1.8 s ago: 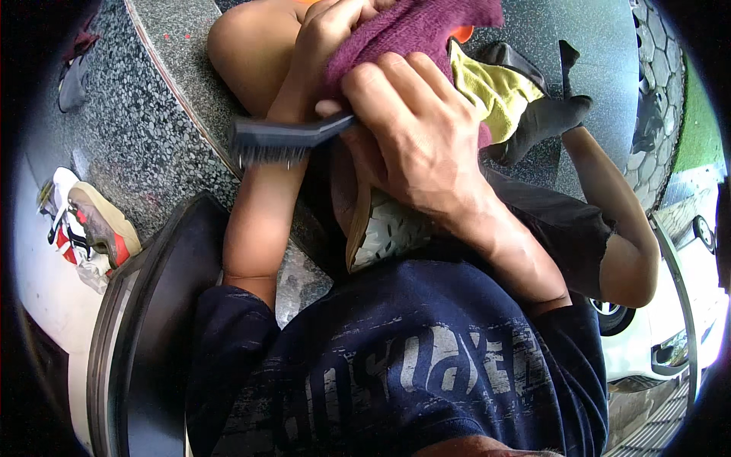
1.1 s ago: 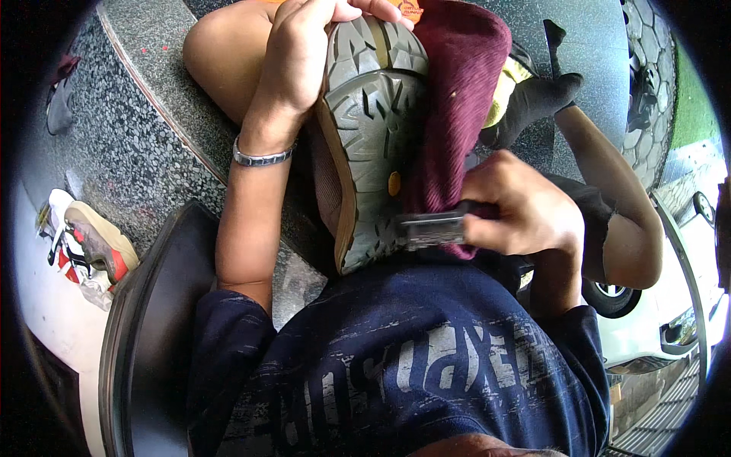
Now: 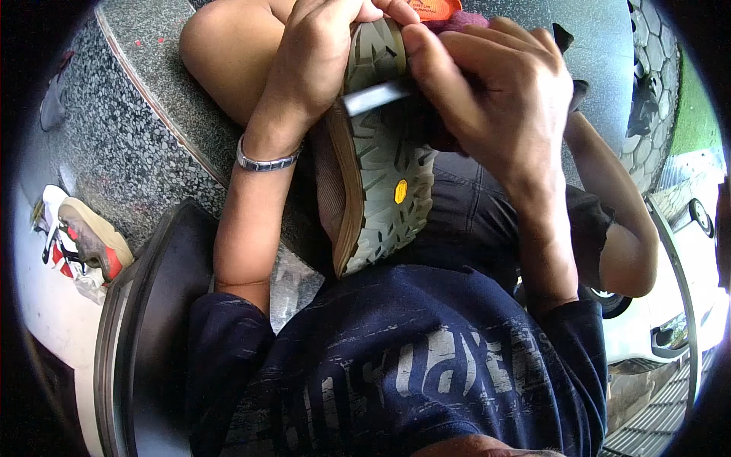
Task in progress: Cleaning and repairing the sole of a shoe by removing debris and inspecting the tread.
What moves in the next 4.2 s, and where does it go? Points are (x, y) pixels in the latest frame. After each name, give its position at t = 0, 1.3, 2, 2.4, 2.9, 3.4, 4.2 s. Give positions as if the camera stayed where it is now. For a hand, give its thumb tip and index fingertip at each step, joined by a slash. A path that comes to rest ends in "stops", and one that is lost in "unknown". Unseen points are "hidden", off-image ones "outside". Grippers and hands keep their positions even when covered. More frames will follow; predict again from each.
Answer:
brown hiking shoe with grey treaded sole: (379, 160) (380, 173) (387, 151) (373, 238) (386, 157) (367, 115) (329, 136)
small black cleaning brush: (388, 94) (369, 127) (495, 43) (358, 128) (459, 203) (620, 37) outside
maroon cloth: (463, 25) (440, 29) (474, 80) (333, 93) (445, 217) (531, 76) (600, 5)
left hand: outside/(405, 23) (390, 15)/(406, 34) (378, 13)/(406, 34) (407, 44)/(412, 33) (376, 7)/(406, 21) outside (243, 37)/(296, 2)
right hand: (408, 48)/(440, 53) (390, 68)/(431, 81) (486, 63)/(484, 67) (382, 138)/(394, 100) (466, 203)/(465, 186) (579, 49)/(568, 17) (491, 39)/(545, 19)

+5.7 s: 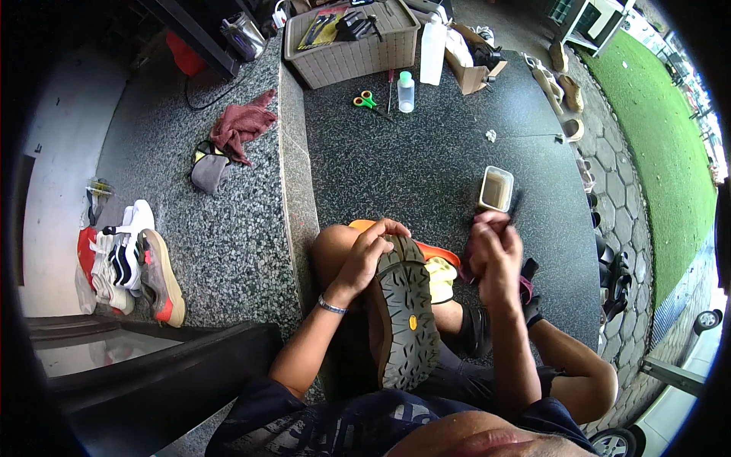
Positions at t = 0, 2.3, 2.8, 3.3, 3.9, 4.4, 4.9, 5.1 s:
small black cleaning brush: (514, 211) (613, 230) (508, 194) (503, 191) hidden hidden (414, 348) (459, 318)
left hand: (388, 241)/(406, 236) (397, 232)/(412, 232) (407, 253)/(431, 253) (407, 255)/(434, 253) (404, 244)/(429, 245) (385, 235)/(425, 239) (408, 259)/(428, 254) (405, 267)/(426, 260)
right hand: (480, 224)/(483, 219) (649, 187)/(622, 158) (517, 200)/(518, 194) (516, 201)/(511, 193) (513, 214)/(518, 210) (493, 235)/(488, 230) (417, 352)/(440, 340) (458, 324)/(473, 326)

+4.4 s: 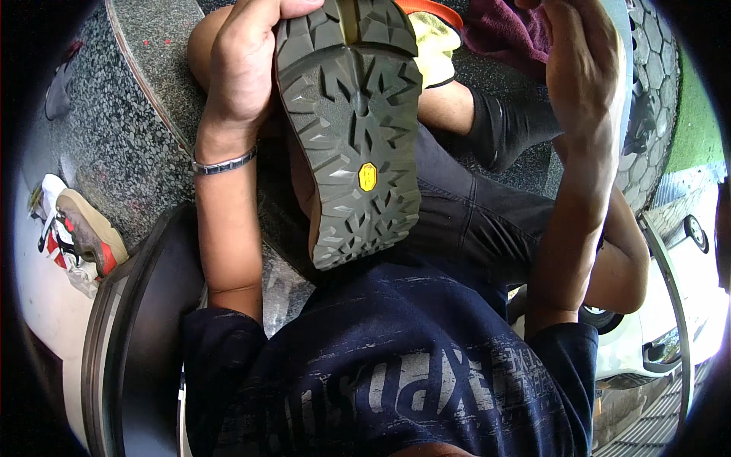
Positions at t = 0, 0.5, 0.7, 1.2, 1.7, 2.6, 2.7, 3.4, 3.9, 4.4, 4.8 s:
brown hiking shoe with grey treaded sole: (354, 126) (372, 131) (374, 136) (371, 141) (371, 142) (378, 147) stops
small black cleaning brush: hidden (396, 193) (472, 121) (435, 170) (467, 140) (458, 96) (461, 96) (425, 126) (412, 133) (452, 85) (425, 118)
left hand: outside (353, 17)/(400, 6) (343, 33)/(397, 17) (340, 41)/(393, 27) (340, 45)/(398, 28) (350, 34)/(401, 28) (347, 32)/(399, 25) (373, 34)/(419, 33) (362, 41)/(401, 37) (371, 40)/(416, 38) (364, 31)/(413, 35)
right hand: outside (404, 204)/(444, 170) (472, 134)/(495, 137) (460, 161)/(490, 159) (483, 88)/(507, 106) (497, 66)/(509, 84) (499, 66)/(511, 84) (445, 66)/(477, 86) (434, 62)/(458, 79) (491, 37)/(504, 53) (441, 70)/(463, 77)

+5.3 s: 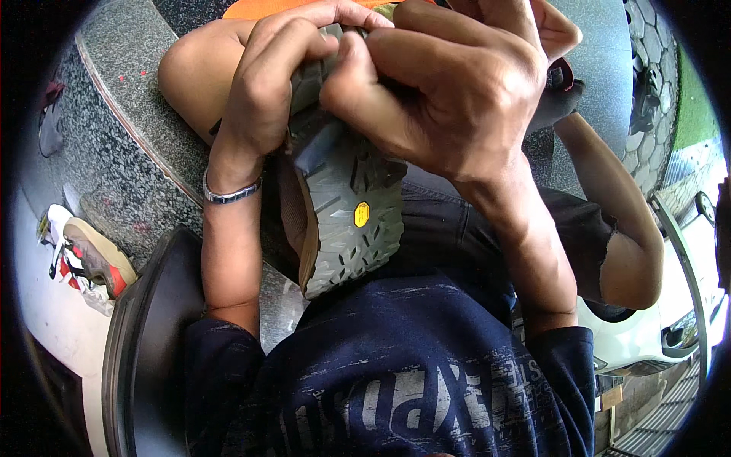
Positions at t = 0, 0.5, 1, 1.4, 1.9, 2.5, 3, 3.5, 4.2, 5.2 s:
brown hiking shoe with grey treaded sole: (340, 183) (349, 161) (351, 162) (352, 164) (355, 164) (365, 153) (306, 130) (364, 174) (320, 144) (334, 153)
small black cleaning brush: (320, 143) (395, 117) (367, 140) (371, 141) (371, 134) (554, 14) outside outside (502, 112) (560, 36)
maroon cloth: (562, 75) (562, 75) (562, 75) (562, 75) (562, 75) (562, 75) outside outside (404, 133) (489, 41)
left hand: (298, 33)/(355, 20) (311, 18)/(381, 28) (318, 17)/(384, 31) (321, 20)/(386, 33) (322, 33)/(360, 32) (334, 24)/(392, 32) (215, 24)/outside outside (235, 8)/outside (269, 27)/(345, 14)
right hand: (338, 65)/(373, 69) (398, 134)/(446, 160) (397, 151)/(442, 177) (399, 146)/(435, 153) (397, 133)/(474, 173) (525, 53)/(540, 52) (489, 2)/outside (301, 27)/outside (494, 154)/(471, 89) (496, 23)/outside

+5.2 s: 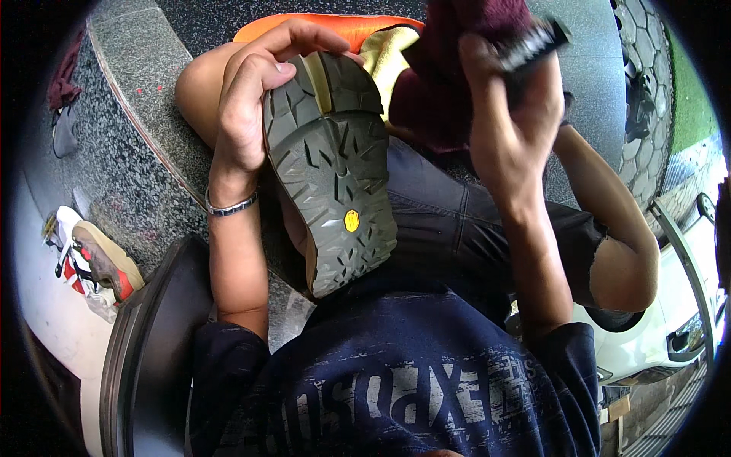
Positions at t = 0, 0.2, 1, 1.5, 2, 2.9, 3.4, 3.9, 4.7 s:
brown hiking shoe with grey treaded sole: (331, 171) (323, 181) (309, 167) (314, 191) (295, 159) (321, 165) (333, 163) (332, 165) (317, 159)
small black cleaning brush: (528, 51) (331, 82) (442, 214) (329, 167) (420, 296) (500, 20) outside outside (436, 9)
maroon cloth: (451, 69) (309, 29) (399, 201) (357, 80) (444, 209) (511, 147) stops
left hand: (273, 59)/(339, 46) (256, 62)/(292, 28) (241, 64)/(271, 22) (237, 60)/(266, 19) (188, 59)/(207, 11) (239, 69)/(273, 44) (309, 56)/(307, 46) (303, 46)/(305, 44) (267, 38)/(294, 25)
right hand: (469, 47)/(479, 21) (352, 105)/(350, 65) (434, 209)/(418, 192) (357, 147)/(364, 132) (419, 269)/(415, 255) (482, 53)/(485, 33) outside outside (468, 52)/(459, 17)

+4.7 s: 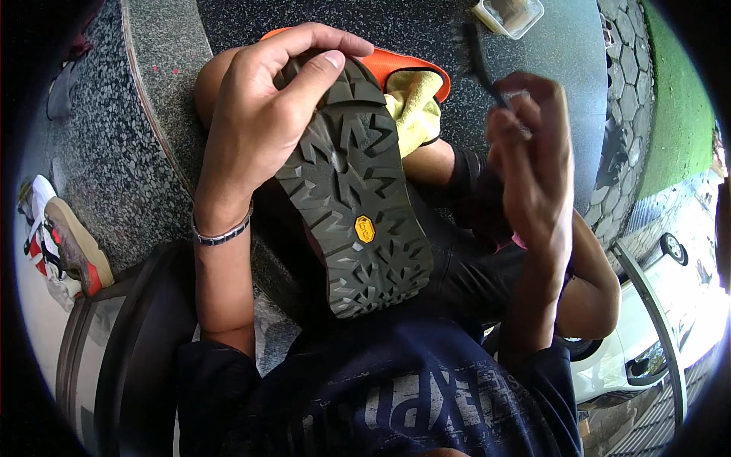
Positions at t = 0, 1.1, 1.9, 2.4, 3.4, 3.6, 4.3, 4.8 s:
brown hiking shoe with grey treaded sole: (354, 189) (361, 178) (357, 182) (348, 180) (339, 187) (354, 189) (338, 184) (342, 189)
small black cleaning brush: (484, 74) (413, 202) (382, 172) (370, 179) (350, 166) (387, 224) (354, 154) (453, 79)
left hand: (337, 55)/(360, 50) (314, 69)/(361, 76) (312, 74)/(333, 58) (299, 68)/(319, 48) (303, 77)/(315, 45) (321, 79)/(329, 45) (311, 74)/(321, 40) (306, 76)/(334, 26)
right hand: (501, 119)/(502, 87) (453, 258)/(420, 198) (429, 248)/(392, 172) (424, 247)/(384, 171) (407, 245)/(374, 174) (431, 277)/(398, 212) (395, 215)/(385, 144) (420, 85)/(447, 67)

